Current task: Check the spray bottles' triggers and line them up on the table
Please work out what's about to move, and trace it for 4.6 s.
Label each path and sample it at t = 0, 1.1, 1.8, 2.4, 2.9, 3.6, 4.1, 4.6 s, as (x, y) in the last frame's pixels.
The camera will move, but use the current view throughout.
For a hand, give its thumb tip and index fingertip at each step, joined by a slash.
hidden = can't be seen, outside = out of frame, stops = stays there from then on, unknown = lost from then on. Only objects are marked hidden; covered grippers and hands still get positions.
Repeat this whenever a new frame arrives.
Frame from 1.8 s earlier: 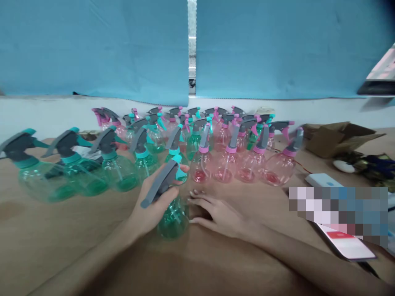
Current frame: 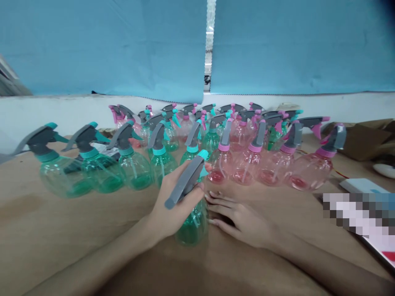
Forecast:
green spray bottle with grey head: (189, 207) (174, 215) stops
left hand: (204, 183)/(207, 176) (186, 191)/(195, 176) unknown

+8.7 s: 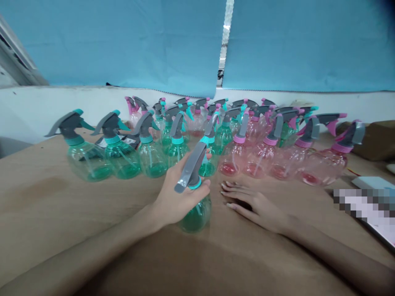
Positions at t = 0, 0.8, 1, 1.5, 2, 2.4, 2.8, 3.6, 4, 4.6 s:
green spray bottle with grey head: (194, 195) (194, 195) (194, 195) (192, 198) (194, 197) (194, 196) (192, 201) (16, 229) (17, 179) (48, 164)
green spray bottle with grey head: (84, 151) (84, 151) (84, 151) (84, 151) (84, 151) (84, 151) (84, 151) (84, 151) (84, 151) (84, 162)
left hand: (207, 180)/(210, 154) (208, 180)/(210, 155) (207, 182)/(212, 157) (206, 184)/(209, 170) (206, 182)/(210, 166) (207, 181)/(205, 156) (213, 192)/(202, 160) outside/(2, 209) (10, 167)/(6, 171) (43, 152)/(46, 150)
right hand: (232, 208)/(220, 196) (231, 207)/(220, 195) (231, 208)/(220, 195) (231, 208)/(220, 196) (231, 208)/(220, 196) (231, 207)/(219, 197) (211, 239)/(204, 194) (47, 244)/(75, 196) (42, 184)/(79, 149) (59, 168)/(94, 147)

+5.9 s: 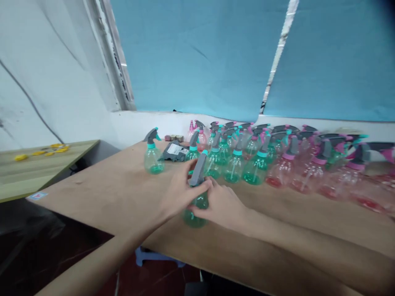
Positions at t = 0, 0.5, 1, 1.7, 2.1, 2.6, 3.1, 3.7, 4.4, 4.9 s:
green spray bottle with grey head: (196, 196) (251, 190) (257, 185) (258, 182) (257, 181) (253, 179) stops
left hand: (210, 180)/(203, 161) (264, 174)/(269, 160) (265, 172)/(270, 160) (265, 176)/(273, 163) (265, 174)/(269, 171) (263, 169)/(264, 155) (265, 169)/(267, 157) (265, 169)/(267, 157) (267, 168)/(270, 158) (260, 171)/(267, 165)
right hand: (191, 205)/(199, 187) (250, 212)/(249, 184) (265, 212)/(256, 192) (268, 214)/(256, 191) (268, 213)/(257, 192) (268, 211)/(257, 191) stops

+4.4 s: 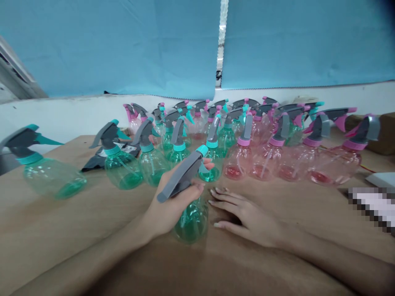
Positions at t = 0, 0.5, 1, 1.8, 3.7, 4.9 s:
left hand: (205, 182)/(211, 162) (197, 188)/(208, 173) (198, 184)/(208, 164) (199, 182)/(206, 156) (194, 187)/(204, 179) (197, 178)/(201, 173)

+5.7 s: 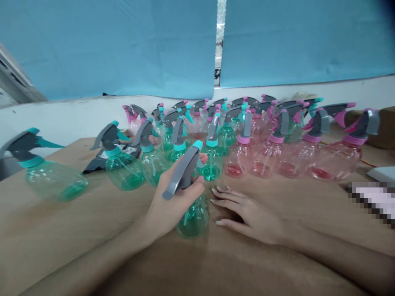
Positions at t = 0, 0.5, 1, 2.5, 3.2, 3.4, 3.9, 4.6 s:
left hand: (200, 178)/(203, 160) (204, 180)/(205, 157) (201, 179)/(204, 159) (201, 182)/(204, 162) (201, 181)/(204, 162) (201, 180)/(204, 162) (200, 182)/(205, 167) (203, 180)/(205, 169)

